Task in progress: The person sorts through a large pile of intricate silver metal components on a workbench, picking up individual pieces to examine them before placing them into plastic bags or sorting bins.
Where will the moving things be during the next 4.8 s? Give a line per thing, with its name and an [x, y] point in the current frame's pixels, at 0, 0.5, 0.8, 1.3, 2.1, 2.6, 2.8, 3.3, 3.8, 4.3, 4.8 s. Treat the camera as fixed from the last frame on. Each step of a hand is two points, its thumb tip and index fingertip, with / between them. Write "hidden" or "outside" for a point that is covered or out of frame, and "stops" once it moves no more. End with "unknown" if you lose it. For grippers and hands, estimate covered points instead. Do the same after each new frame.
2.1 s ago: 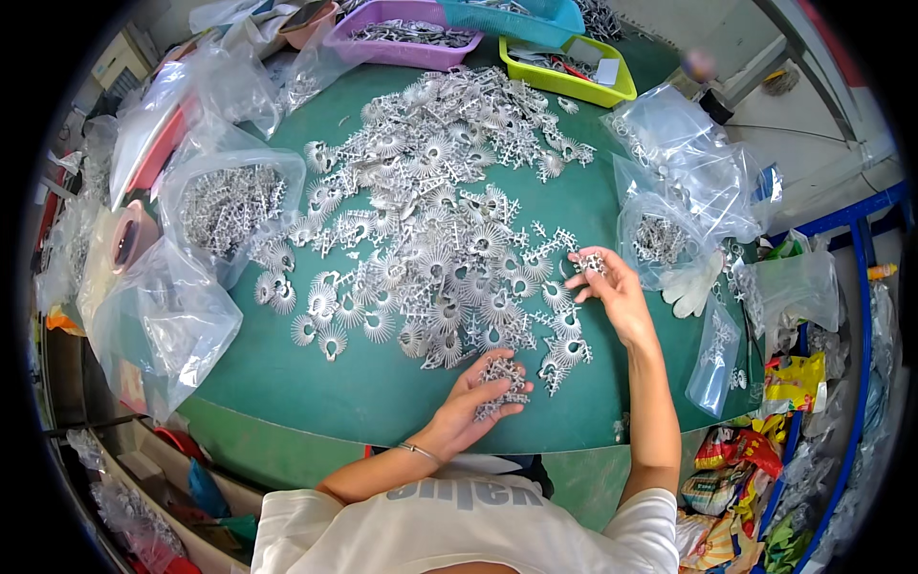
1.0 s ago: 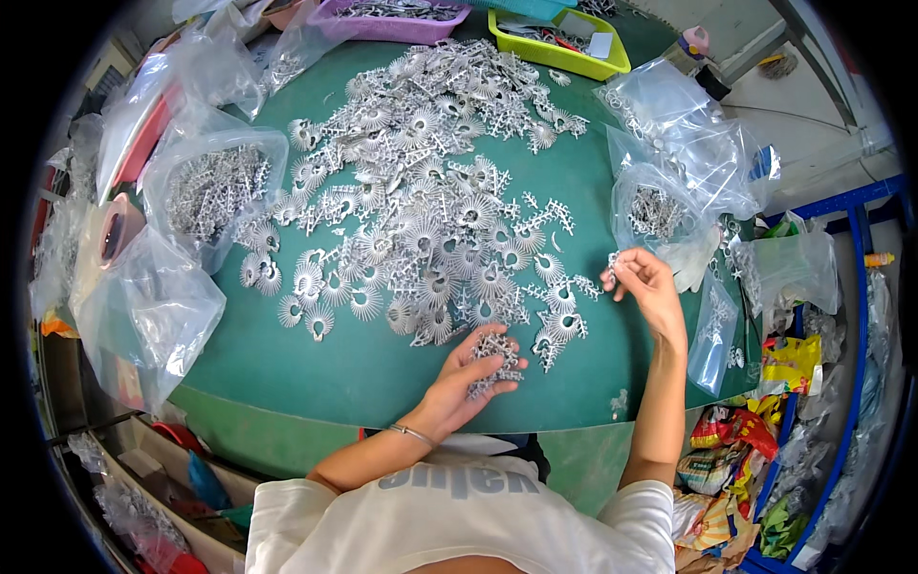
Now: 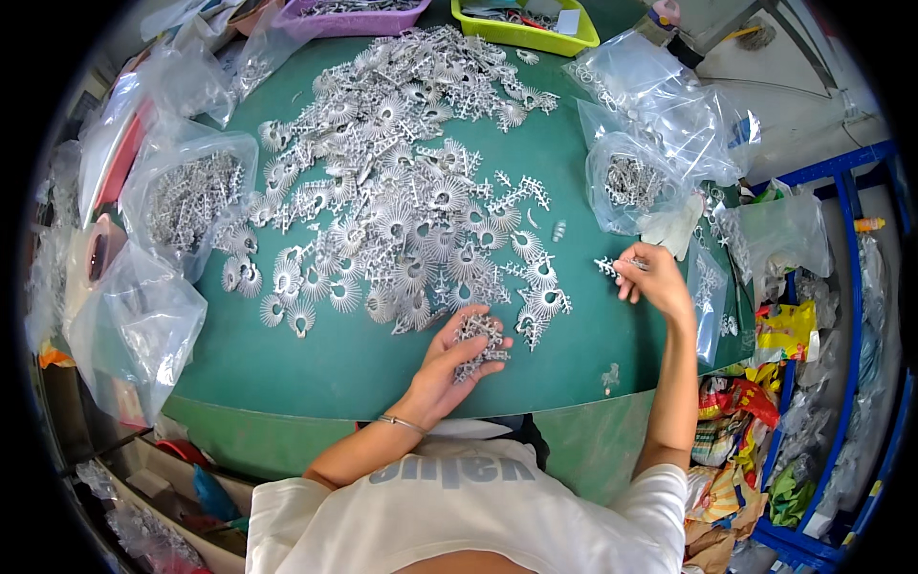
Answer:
small cluster of silver branch-shaped pieces: [617, 267] [566, 303] [533, 314] hidden hidden hidden hidden hidden hidden hidden hidden
small cluster of silver branch-shaped pieces: hidden hidden hidden hidden hidden [548, 277] [588, 267] [575, 250] [593, 228] [561, 207] [612, 261]
left hand: [480, 339]/[484, 308] [483, 342]/[491, 315] [461, 325]/[489, 306] [446, 326]/[461, 305] [312, 218]/[292, 178] [441, 320]/[459, 289] [466, 315]/[480, 294] [468, 381]/[488, 362] [455, 272]/[471, 259] [476, 232]/[480, 230] [477, 253]/[490, 245]
right hand: [616, 263]/[619, 270] [559, 302]/[543, 293] [523, 319]/[516, 299] [490, 361]/[495, 299] [584, 291]/[584, 275] [546, 282]/[549, 276] [592, 260]/[587, 251] [570, 248]/[578, 239] [585, 230]/[580, 218] [550, 210]/[556, 205] [593, 256]/[606, 257]

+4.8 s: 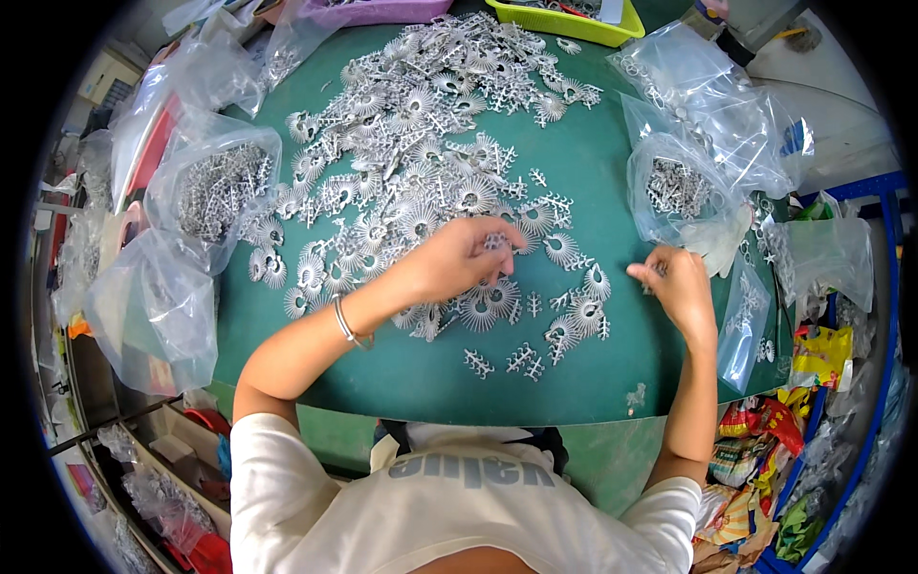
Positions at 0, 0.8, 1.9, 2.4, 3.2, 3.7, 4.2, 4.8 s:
small cluster of silver branch-shaped pieces: [653, 274] [626, 289] [640, 276] [609, 297] hidden hidden hidden hidden
bunch of silver branch-shaped metal pieces: [495, 243] hidden [510, 242] [529, 302] [497, 385] [424, 371] [359, 335] [408, 356]
silver branch-shaped metal piece: [534, 303] [534, 303] [534, 303] [534, 303] [534, 303] [534, 303] [534, 303] [479, 312]
left hand: [507, 257]/[522, 249] [572, 289]/[574, 271] [537, 253]/[538, 258] [539, 271]/[553, 290] [502, 358]/[528, 344] [447, 355]/[452, 334] [374, 320]/[370, 313] [433, 347]/[442, 328]
right hand: [632, 267]/[646, 268] [622, 287]/[609, 280] [645, 244]/[632, 252] [580, 280]/[566, 279] [526, 351]/[536, 315] [516, 321]/[520, 282] [535, 301]/[542, 280] [489, 335]/[489, 307]

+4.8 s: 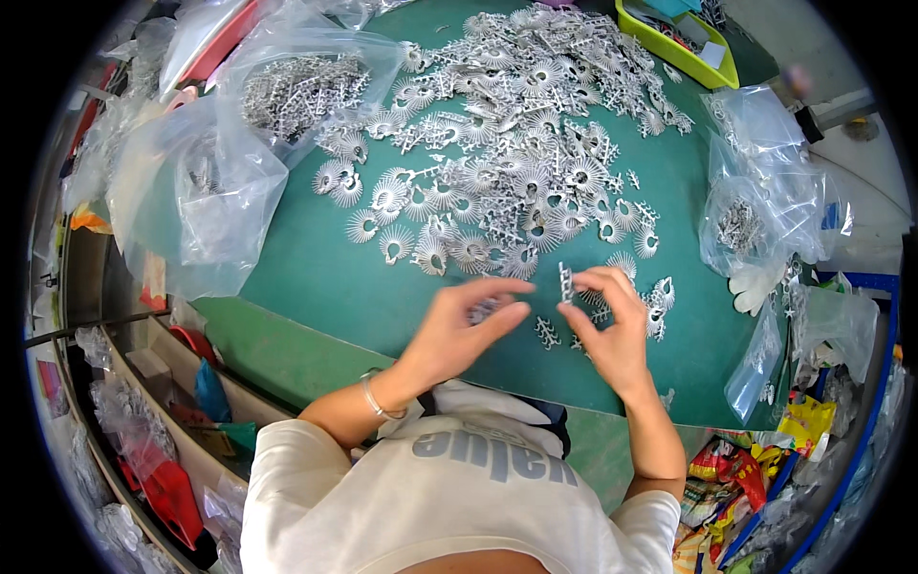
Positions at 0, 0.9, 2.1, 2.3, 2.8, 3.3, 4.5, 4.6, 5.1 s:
bunch of silver branch-shaped metal pieces: [485, 309] [516, 309] [498, 309] [490, 309] [497, 335] [500, 325] [521, 325] [521, 327] [505, 320]
left hand: [517, 305]/[525, 289] [549, 310]/[556, 301] [510, 294]/[516, 301] [509, 304]/[514, 294] [512, 299]/[531, 310] [518, 319]/[535, 297] [537, 313]/[549, 300] [528, 302]/[543, 298] [512, 292]/[524, 285]
right hand: [566, 307]/[577, 280] [579, 308]/[573, 291] [534, 217]/[530, 175] [564, 261]/[565, 225] [533, 205]/[533, 158] [632, 258]/[627, 249] [570, 324]/[577, 311] [569, 328]/[577, 308] [638, 289]/[647, 275]

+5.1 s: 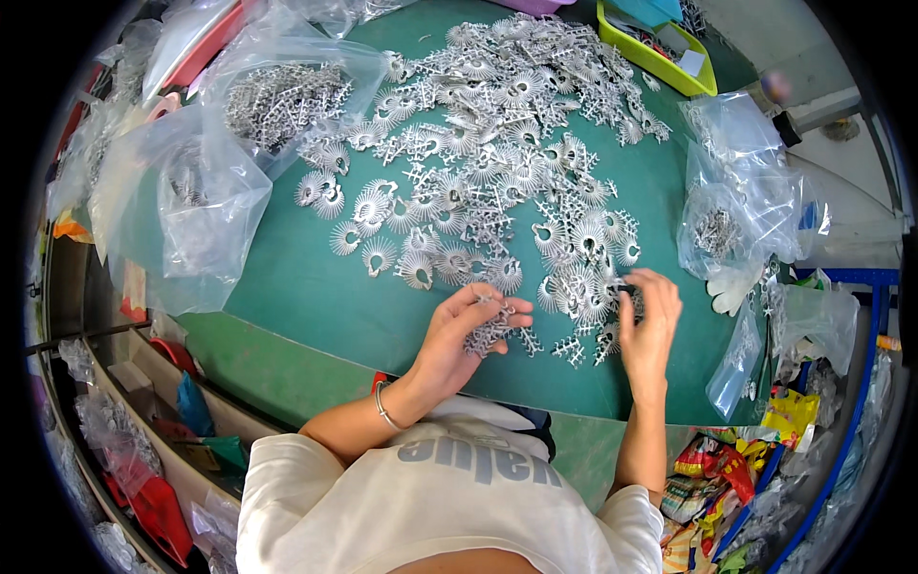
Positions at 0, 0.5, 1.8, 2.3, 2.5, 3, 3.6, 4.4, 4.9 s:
left hand: [496, 303]/[506, 295] [507, 317]/[520, 299] [500, 303]/[510, 305] [510, 312]/[525, 305] [515, 313]/[530, 305] [511, 306]/[526, 302] [513, 300]/[523, 289] [519, 325]/[517, 315] [513, 322]/[511, 312]
right hand: [618, 296]/[627, 282] [600, 299]/[607, 275] [635, 261]/[641, 260] [586, 229]/[598, 225] [614, 243]/[614, 236] [541, 301]/[536, 290] [540, 317]/[542, 288] [544, 324]/[551, 302] [554, 326]/[558, 295]

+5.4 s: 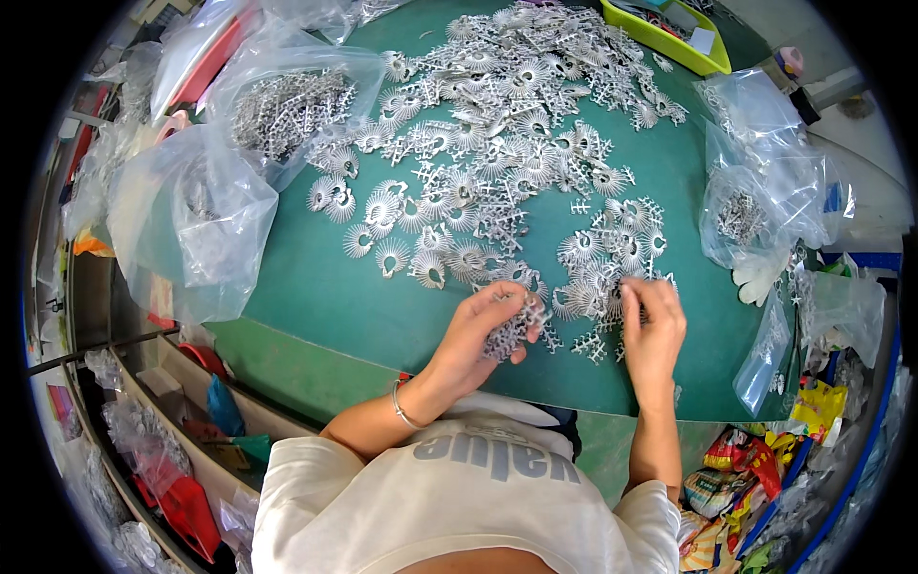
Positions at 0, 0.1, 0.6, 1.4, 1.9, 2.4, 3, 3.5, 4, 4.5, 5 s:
bunch of silver branch-shaped metal pieces: [514, 329] [513, 334] [515, 332] [540, 333] [551, 320] [538, 317] [542, 313] [535, 313] [536, 315] [535, 305] [538, 327]
left hand: [518, 298]/[528, 303] [521, 301]/[528, 308] [523, 303]/[530, 295] [551, 296]/[565, 293] [557, 282]/[574, 276] [541, 277]/[560, 267] [548, 288]/[558, 275] [541, 297]/[549, 281] [541, 296]/[549, 281] [536, 274]/[557, 264] [545, 300]/[567, 295]
right hand: [629, 289]/[631, 285] [635, 270]/[645, 248] [582, 352]/[579, 331] [658, 235]/[660, 224] [598, 205]/[603, 198] [625, 236]/[629, 227] [587, 210]/[589, 194] [583, 179]/[592, 166] [573, 146]/[574, 133] [583, 216]/[584, 209] [584, 201]/[573, 193]

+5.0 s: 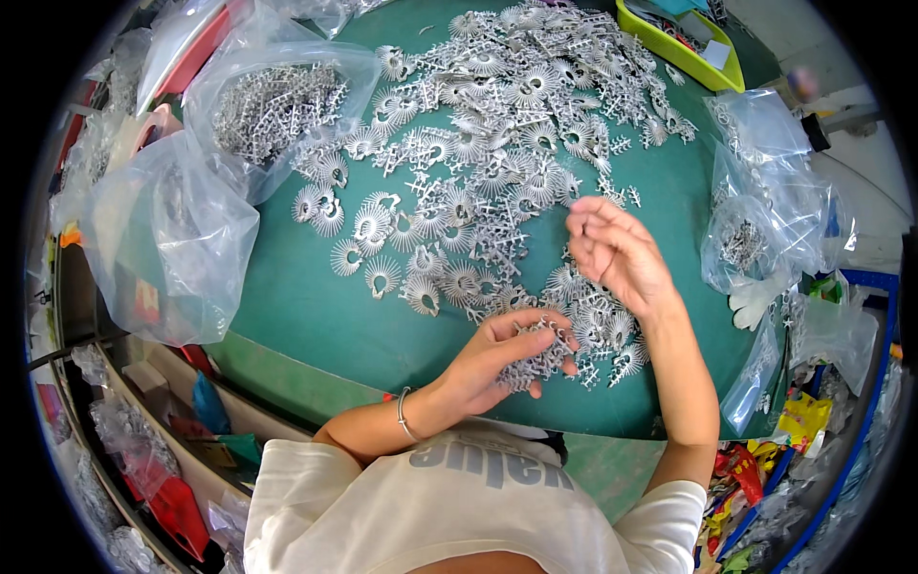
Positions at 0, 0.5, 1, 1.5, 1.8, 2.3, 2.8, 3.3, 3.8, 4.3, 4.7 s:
bunch of silver branch-shaped metal pieces: [535, 359] [531, 355] [527, 355] [525, 349] [519, 346] [519, 349] [504, 339] [479, 323] [247, 95] hidden hidden
left hand: [544, 332]/[566, 325] [539, 332]/[563, 320] [536, 332]/[561, 318] [534, 325]/[555, 320] [522, 315]/[541, 314] [525, 315]/[540, 317] [505, 304]/[523, 303] [474, 285]/[497, 282] [267, 66]/[266, 65] [470, 240]/[486, 201] [449, 241]/[456, 222]
right hand: [591, 227]/[579, 218] [537, 259]/[544, 247] [598, 173]/[591, 174] [590, 199]/[595, 188] [585, 211]/[587, 202] [575, 198]/[581, 188] [591, 164]/[584, 158] [545, 57]/[529, 54] [592, 306]/[580, 290] [535, 255]/[527, 236] [551, 252]/[530, 234]

